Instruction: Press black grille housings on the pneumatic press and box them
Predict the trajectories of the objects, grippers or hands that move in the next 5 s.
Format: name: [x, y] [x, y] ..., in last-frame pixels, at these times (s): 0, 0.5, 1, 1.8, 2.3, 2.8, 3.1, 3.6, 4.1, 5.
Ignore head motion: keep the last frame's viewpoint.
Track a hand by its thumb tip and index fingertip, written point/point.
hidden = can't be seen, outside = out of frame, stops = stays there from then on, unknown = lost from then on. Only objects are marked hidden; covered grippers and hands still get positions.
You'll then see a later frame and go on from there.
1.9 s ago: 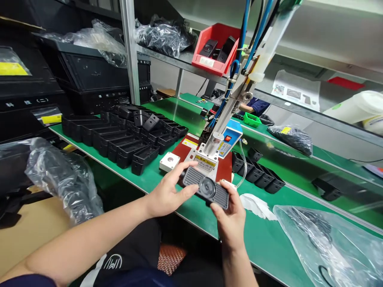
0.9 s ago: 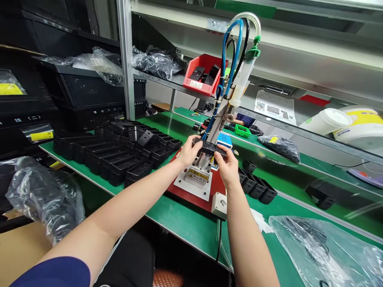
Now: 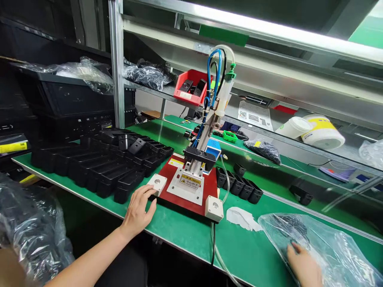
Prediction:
black rubber ring: hidden hidden [273, 223] [197, 150] hidden hidden hidden hidden hidden hidden

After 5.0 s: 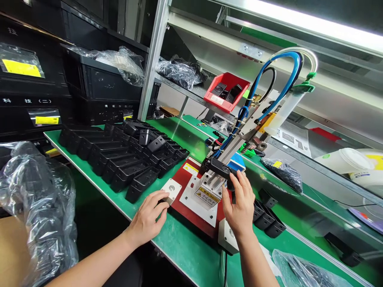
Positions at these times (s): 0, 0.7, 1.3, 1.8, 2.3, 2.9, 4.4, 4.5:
left hand: [163, 208]/[169, 207] [166, 207]/[171, 205] [176, 201]/[175, 195] [170, 203]/[175, 195] stops
right hand: [225, 187]/[230, 174] [231, 241]/[231, 231] [229, 242]/[230, 236] [260, 267]/[261, 259] [253, 264]/[250, 265] stops

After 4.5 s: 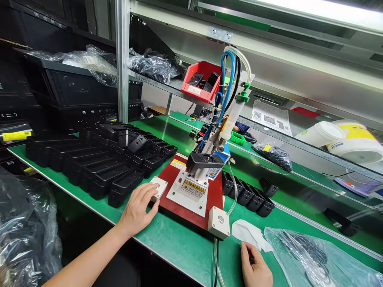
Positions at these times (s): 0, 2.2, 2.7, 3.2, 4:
black plastic housing shell: hidden hidden hidden outside [201, 246]

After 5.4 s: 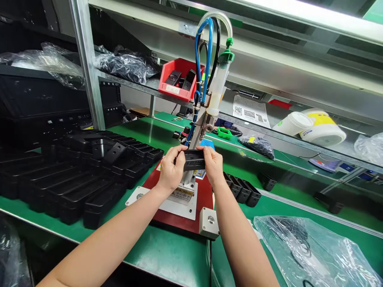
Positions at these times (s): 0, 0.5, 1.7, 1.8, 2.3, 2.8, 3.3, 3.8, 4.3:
black ribbed grille panel: [193, 165] [192, 165] [195, 162] [196, 165] [201, 246] [212, 259] [204, 268] [213, 261] [215, 284]
black plastic housing shell: [193, 157] [192, 157] [195, 154] [197, 156] [204, 238] [211, 246] [204, 257] [212, 249] [215, 271]
left hand: [182, 152]/[187, 150] [177, 150]/[186, 150] [178, 145]/[188, 145] [179, 151]/[190, 149] outside/[218, 240] [200, 270]/[200, 237] outside/[191, 258] [205, 278]/[199, 232] [205, 282]/[199, 251]
right hand: [205, 147]/[195, 151] [210, 152]/[198, 152] [216, 149]/[203, 148] [220, 153]/[206, 151] [224, 241]/[205, 231] [213, 256]/[207, 231] [209, 273]/[200, 251] [219, 252]/[223, 236] [225, 278]/[228, 254]

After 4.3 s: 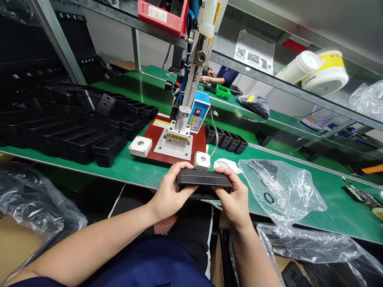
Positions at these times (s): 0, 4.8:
left hand: [197, 183]/[193, 169] [97, 165]/[103, 169]

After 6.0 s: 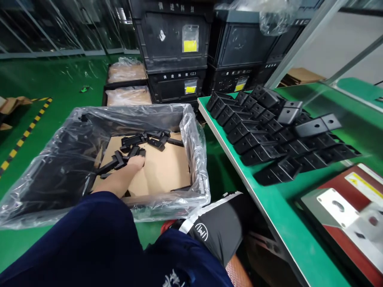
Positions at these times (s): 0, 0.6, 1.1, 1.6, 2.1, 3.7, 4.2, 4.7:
black ribbed grille panel: [138, 153] [237, 194] hidden hidden hidden hidden hidden hidden
left hand: [151, 160]/[148, 157] [218, 170]/[213, 166] unknown

